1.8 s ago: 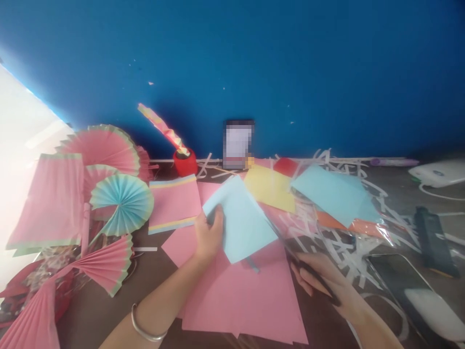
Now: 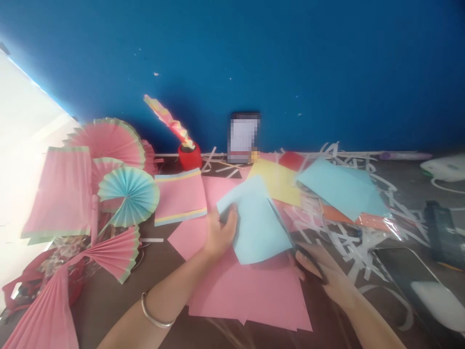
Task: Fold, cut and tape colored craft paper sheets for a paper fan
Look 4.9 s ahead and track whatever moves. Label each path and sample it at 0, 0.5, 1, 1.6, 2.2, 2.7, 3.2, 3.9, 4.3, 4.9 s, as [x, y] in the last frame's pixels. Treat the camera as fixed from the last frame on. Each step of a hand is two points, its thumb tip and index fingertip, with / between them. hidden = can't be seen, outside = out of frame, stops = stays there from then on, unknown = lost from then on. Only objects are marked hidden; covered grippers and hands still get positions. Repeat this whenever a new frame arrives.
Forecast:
light blue paper sheet: [256, 222] [256, 222] [254, 222] [254, 221] [253, 221] [253, 222] [256, 225] [255, 226] [258, 228] [260, 231]
left hand: [235, 205]/[237, 212] [233, 205]/[236, 214] [234, 205]/[235, 216] [234, 205]/[236, 216] [234, 205]/[234, 218] [235, 205]/[234, 218] [236, 206]/[235, 220] [238, 207]/[238, 218] [240, 208]/[237, 221] [242, 211]/[239, 223]

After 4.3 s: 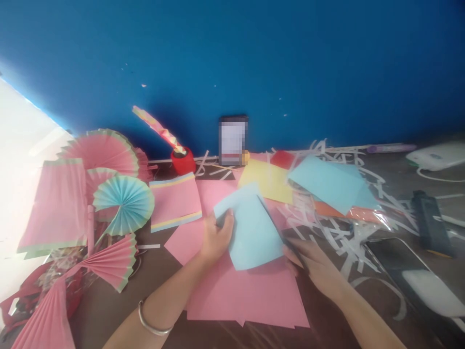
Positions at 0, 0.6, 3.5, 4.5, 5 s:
light blue paper sheet: [250, 228] [253, 231] [258, 244] [259, 247] [263, 258]
black-handled scissors: [284, 241] [284, 240] [290, 230] [293, 234] [295, 236]
left hand: [232, 209]/[230, 222] [234, 212]/[232, 224] [240, 216]/[239, 226] [245, 220]/[243, 229] [249, 227]/[246, 235]
right hand: [279, 242]/[296, 264] [278, 243]/[292, 263] [284, 238]/[288, 252] unknown

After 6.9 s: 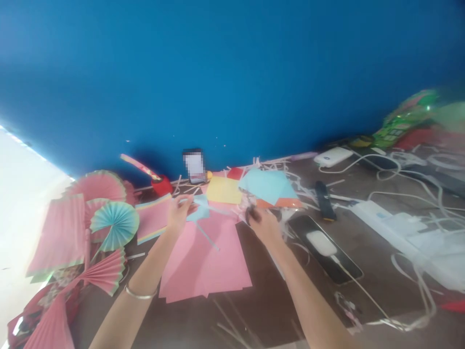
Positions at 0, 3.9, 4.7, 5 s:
black-handled scissors: [251, 207] [220, 220] stops
roll of tape: hidden [308, 323] [192, 230] [196, 229]
left hand: [194, 196]/[191, 198] [173, 232]/[179, 226] [173, 227]/[186, 233] [184, 229]/[190, 232]
right hand: [247, 214]/[250, 220] [351, 348]/[331, 321] [204, 221]/[203, 218] [206, 221]/[208, 216]

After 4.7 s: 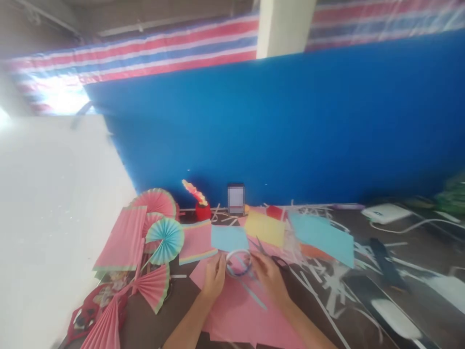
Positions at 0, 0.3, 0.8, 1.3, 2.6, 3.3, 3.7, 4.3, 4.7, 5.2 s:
roll of tape: [238, 263] [241, 262] [246, 264] [249, 265] [253, 273] [271, 264] [269, 265] [249, 292] [244, 292] [248, 284]
narrow light blue paper strip: [248, 272] [248, 272] [248, 272] [248, 272] [248, 272] [242, 268] [234, 272] [239, 266] [238, 265] [235, 260]
left hand: [222, 255]/[231, 264] [230, 260]/[233, 265] [218, 256]/[220, 249] [199, 270]/[203, 264] [239, 265]/[241, 266] [235, 253]/[228, 255] [227, 263]/[224, 268] [225, 261]/[226, 256] [221, 259]/[224, 255] [217, 255]/[216, 252]
right hand: [251, 256]/[247, 253] [254, 257]/[252, 251] [255, 258]/[252, 254] [263, 258]/[258, 253] [263, 260]/[261, 261] [276, 253]/[275, 252] [273, 255]/[271, 252] [264, 270]/[257, 268] [270, 275]/[271, 287] [254, 268]/[247, 264]

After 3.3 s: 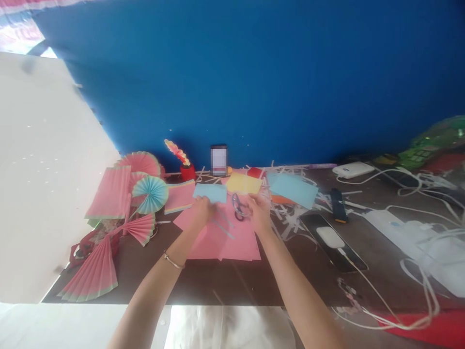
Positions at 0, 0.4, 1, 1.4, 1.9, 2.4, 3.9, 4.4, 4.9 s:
roll of tape: [243, 206] [240, 205] [220, 223] [217, 224] [222, 220] [242, 230] [227, 222] [225, 216] [228, 215]
narrow light blue paper strip: [220, 213] [213, 215] [214, 206] [214, 206] [212, 204] [218, 206] [214, 204] stops
left hand: [216, 203]/[210, 205] [207, 210]/[205, 213] [204, 205]/[206, 203] [201, 205]/[204, 202] [197, 202]/[197, 201] [211, 203]/[210, 201] [221, 210]/[222, 209] [217, 207]/[220, 207] [215, 205]/[216, 206]
right hand: [247, 195]/[248, 197] [243, 196]/[244, 196] [234, 206]/[229, 207] [239, 210]/[239, 218] [228, 208]/[223, 207] [226, 213]/[227, 216] [223, 207]/[224, 210] [221, 210]/[219, 208] [226, 210]/[219, 209]

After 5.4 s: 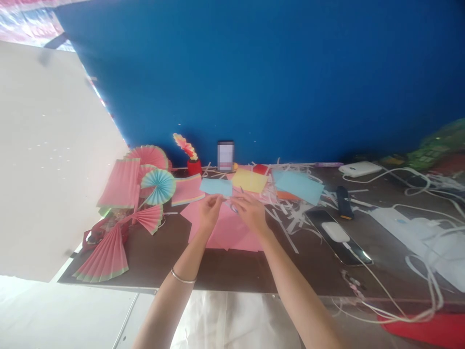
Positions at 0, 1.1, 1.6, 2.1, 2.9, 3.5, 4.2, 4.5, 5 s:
left hand: [223, 196]/[223, 197] [216, 193]/[221, 194] [214, 192]/[219, 193] [215, 192]/[220, 192] [219, 194]/[224, 197] [221, 195]/[228, 197] [218, 195]/[222, 200] [217, 194]/[222, 198] [215, 192]/[220, 194]

